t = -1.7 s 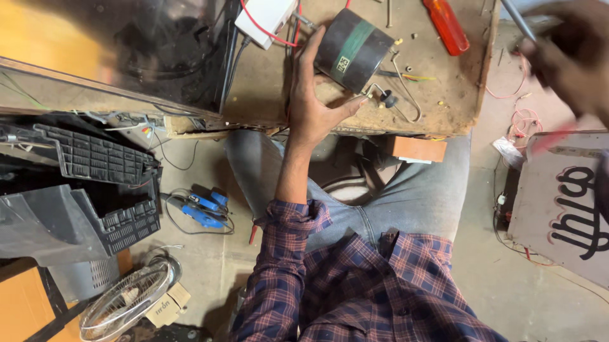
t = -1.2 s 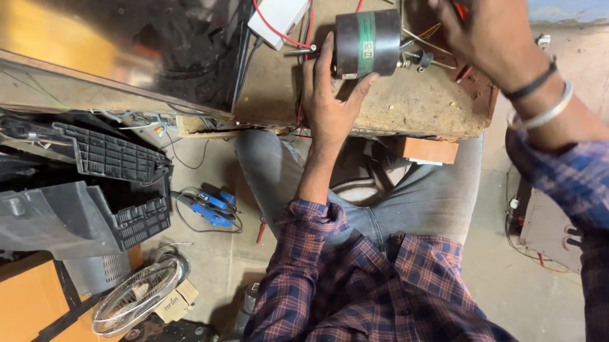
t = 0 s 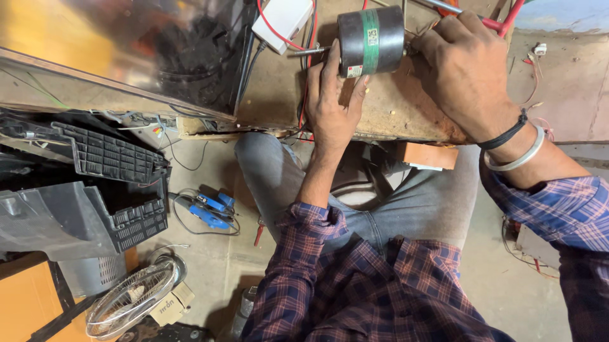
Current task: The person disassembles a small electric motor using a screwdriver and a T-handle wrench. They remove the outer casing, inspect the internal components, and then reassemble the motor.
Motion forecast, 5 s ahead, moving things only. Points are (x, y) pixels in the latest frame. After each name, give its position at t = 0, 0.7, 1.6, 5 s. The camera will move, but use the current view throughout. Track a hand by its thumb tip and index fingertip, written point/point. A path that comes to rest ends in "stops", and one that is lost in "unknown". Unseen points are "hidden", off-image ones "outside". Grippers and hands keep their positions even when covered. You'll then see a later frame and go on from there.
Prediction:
T-handle wrench with red handle: (462, 13) (462, 13) (462, 13) outside
right hand: (419, 60)/(421, 46) (410, 62)/(422, 49) (412, 68)/(416, 44) (421, 27)/outside

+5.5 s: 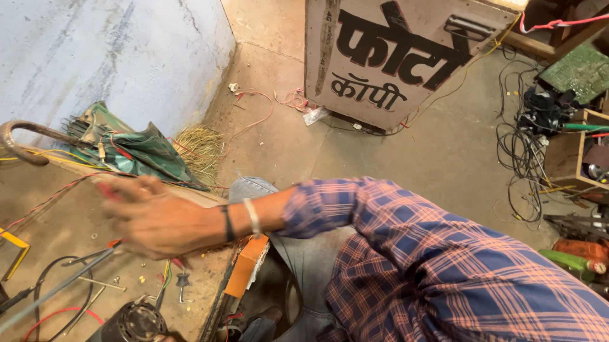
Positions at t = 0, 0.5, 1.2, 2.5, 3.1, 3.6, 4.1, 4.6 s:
black cylindrical motor with green band: hidden hidden (108, 319) (123, 313) (142, 322) (140, 330) (154, 324) (155, 325)
T-handle wrench with red handle: (81, 274) (190, 314) (264, 257) (236, 289) (258, 323) (259, 321) (265, 321) (264, 318)
right hand: (133, 244)/(131, 230) (256, 290)/(253, 283) (305, 233)/(288, 236) (272, 239)/(273, 264) (291, 316)/(289, 318) (266, 316)/(269, 323) (284, 319)/(283, 315) (270, 309)/(269, 325)

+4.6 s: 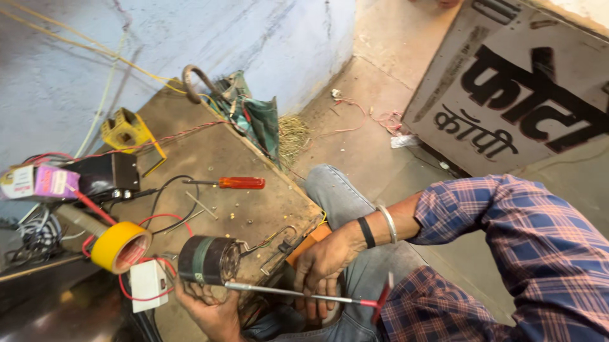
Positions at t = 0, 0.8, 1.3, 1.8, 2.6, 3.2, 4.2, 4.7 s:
black cylindrical motor with green band: (208, 260) (203, 263) (204, 265) (211, 267) (199, 248) (203, 242) (206, 231) (200, 231)
T-handle wrench with red handle: (309, 295) (306, 300) (285, 251) (208, 192) (198, 195) stops
left hand: (239, 281)/(180, 272) (236, 278)/(173, 273) (235, 278)/(172, 275) (240, 270)/(184, 280) (219, 231)/(165, 257) (194, 240)/(169, 242) (204, 237)/(176, 248) (198, 234)/(165, 246)
right hand: (312, 294)/(304, 309) (310, 316)/(306, 305) (292, 258)/(278, 252) (212, 193)/(199, 188) (208, 234)/(219, 225) (209, 218)/(213, 209) (217, 197)/(219, 197) (214, 200)/(211, 193)

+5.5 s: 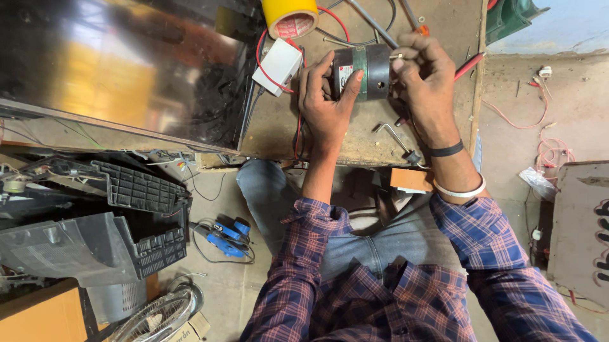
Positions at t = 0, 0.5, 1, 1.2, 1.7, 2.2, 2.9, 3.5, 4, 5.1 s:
black cylindrical motor with green band: (362, 72) (361, 71) (361, 70) (361, 70) (357, 69) (358, 67) (370, 98) (362, 104) (356, 106) (359, 117)
T-handle wrench with red handle: (385, 36) (385, 36) (385, 36) (385, 36) (385, 36) (385, 36) (399, 47) (412, 41) (543, 57) (483, 174)
long thin metal bolt: hidden hidden (326, 61) (323, 61) (310, 61) (321, 63) (344, 66) stops
left hand: (361, 74)/(330, 53) (360, 73)/(329, 52) (322, 67)/(319, 56) (315, 68)/(314, 59) (283, 64)/(281, 58) (308, 41)/(287, 28) (365, 129)/(352, 74) (373, 110)/(347, 78) (354, 96)/(335, 83) (352, 102)/(342, 92)
right hand: (398, 59)/(399, 50) (398, 54)/(400, 50) (407, 60)/(404, 47) (415, 60)/(410, 48) (408, 63)/(400, 51) (413, 61)/(407, 49) (417, 59)/(420, 47) (421, 48)/(435, 43) (574, 17)/(570, 25) (556, 179)/(509, 188)

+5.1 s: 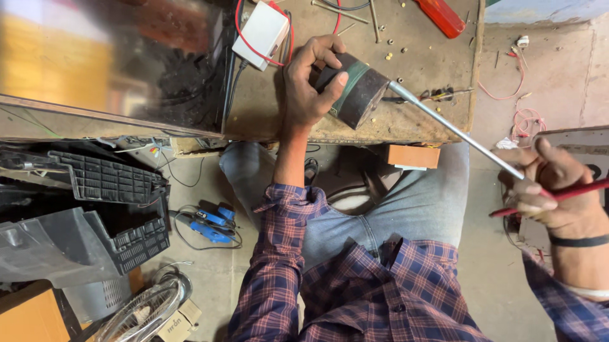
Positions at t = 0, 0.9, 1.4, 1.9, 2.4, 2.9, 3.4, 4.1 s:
T-handle wrench with red handle: (476, 146) (446, 177) (444, 178) (447, 177) (502, 122) (403, 28) (412, 17) (412, 17)
left hand: (346, 74)/(334, 63) (349, 76)/(341, 68) (349, 78)/(342, 69) (348, 78)/(341, 69) (342, 73)/(337, 53) (345, 92)/(332, 48) (348, 101)/(326, 47) (348, 99)/(328, 48)
right hand: (546, 148)/(500, 158) (462, 212)/(461, 204) (462, 208)/(456, 202) (459, 193)/(447, 193) (507, 148)/(487, 138) (402, 18)/(394, 8) (409, 81)/(398, 59) (406, 80)/(400, 48)

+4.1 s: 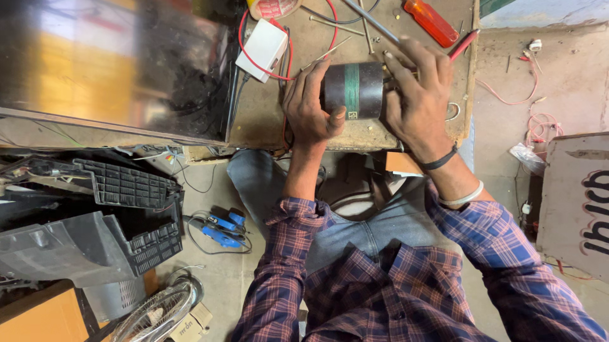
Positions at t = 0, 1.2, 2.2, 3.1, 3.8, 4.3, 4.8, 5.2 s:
black cylindrical motor with green band: (353, 91) (353, 95) (348, 89) (346, 90) (347, 79) (346, 72) (349, 70) (356, 69)
left hand: (343, 107)/(326, 60) (335, 103)/(330, 63) (329, 94)/(325, 56) (334, 91)/(328, 54) (301, 79)/(286, 51) (236, 59)/(225, 45) (319, 78)/(310, 58) (324, 73)/(320, 60)
right hand: (402, 89)/(394, 59) (384, 79)/(388, 63) (381, 77)/(389, 49) (372, 87)/(377, 58) (387, 71)/(393, 47) (352, 102)/(369, 61) (354, 106)/(366, 49) (351, 101)/(385, 43)

